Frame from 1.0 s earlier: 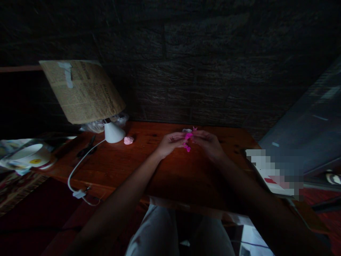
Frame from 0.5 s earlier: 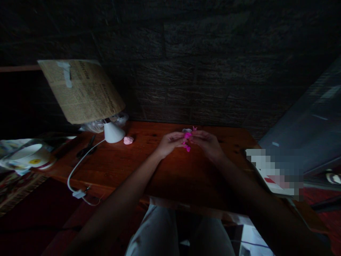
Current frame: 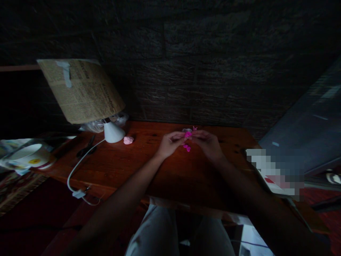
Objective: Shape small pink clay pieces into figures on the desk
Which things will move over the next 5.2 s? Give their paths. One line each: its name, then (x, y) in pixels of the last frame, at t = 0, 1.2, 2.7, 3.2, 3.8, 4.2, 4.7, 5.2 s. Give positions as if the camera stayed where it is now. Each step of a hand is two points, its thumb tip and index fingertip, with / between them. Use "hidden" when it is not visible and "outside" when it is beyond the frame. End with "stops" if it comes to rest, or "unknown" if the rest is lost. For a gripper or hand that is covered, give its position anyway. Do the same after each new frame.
long pink clay strip: (188, 134) (184, 132) (184, 132) (186, 136) (184, 136) (186, 136) (189, 145) (186, 157)
left hand: (188, 140)/(187, 135) (185, 136)/(186, 132) (185, 134)/(183, 131) (184, 134)/(185, 132) (184, 134)/(184, 131) (185, 135)/(185, 132) (189, 147)/(189, 144) (191, 152)/(189, 149)
right hand: (188, 138)/(191, 134) (186, 137)/(186, 133) (185, 137)/(182, 133) (188, 135)/(186, 134) (187, 136)/(188, 132) (186, 138)/(188, 133) (187, 150)/(188, 151) (190, 144)/(188, 143)

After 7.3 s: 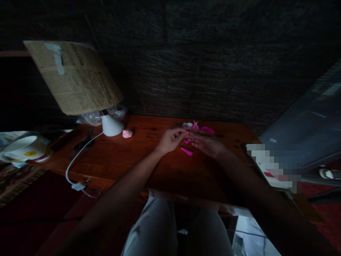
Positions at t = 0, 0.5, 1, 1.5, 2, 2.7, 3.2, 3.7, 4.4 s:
left hand: (188, 134)/(188, 136) (189, 130)/(188, 136) (190, 133)/(192, 131) (191, 139)/(191, 139) (191, 144)/(193, 137) (190, 137)/(190, 138) stops
right hand: (190, 135)/(188, 132) (189, 134)/(188, 129) (191, 132)/(190, 128) (189, 137)/(190, 136) (188, 140)/(187, 134) (191, 137)/(189, 133) (186, 135)/(185, 131) (188, 135)/(186, 136) (188, 135)/(186, 140)

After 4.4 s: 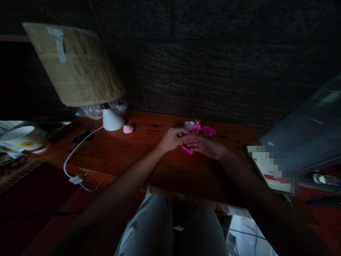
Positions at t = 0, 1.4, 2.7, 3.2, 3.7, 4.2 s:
left hand: (193, 137)/(193, 137) (195, 139)/(195, 131) (197, 143)/(200, 133) (193, 130)/(195, 130) (192, 128)/(194, 130) (194, 137)/(193, 136)
right hand: (191, 133)/(188, 139) (192, 133)/(191, 140) (193, 130)/(190, 139) (195, 129)/(191, 133) stops

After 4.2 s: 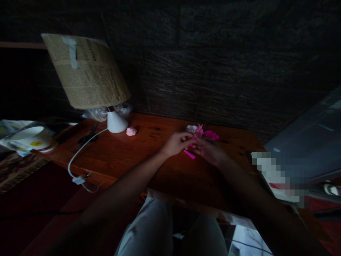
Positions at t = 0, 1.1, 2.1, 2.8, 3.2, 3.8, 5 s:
left hand: (196, 141)/(195, 140) (198, 146)/(199, 134) (199, 146)/(200, 140) (199, 148)/(201, 137) (199, 147)/(201, 139) (196, 143)/(197, 138) (197, 142)/(197, 140)

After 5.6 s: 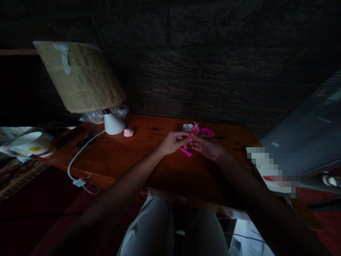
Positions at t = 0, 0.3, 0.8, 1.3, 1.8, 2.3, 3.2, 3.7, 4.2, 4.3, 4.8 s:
left hand: (194, 141)/(194, 139) (193, 139)/(194, 136) (192, 141)/(195, 131) (189, 134)/(190, 129) (191, 137)/(193, 135) (188, 133)/(189, 131) (189, 130)/(189, 135) (191, 131)/(189, 138) (190, 132)/(187, 138) (190, 131)/(187, 138) (193, 135)/(194, 138)

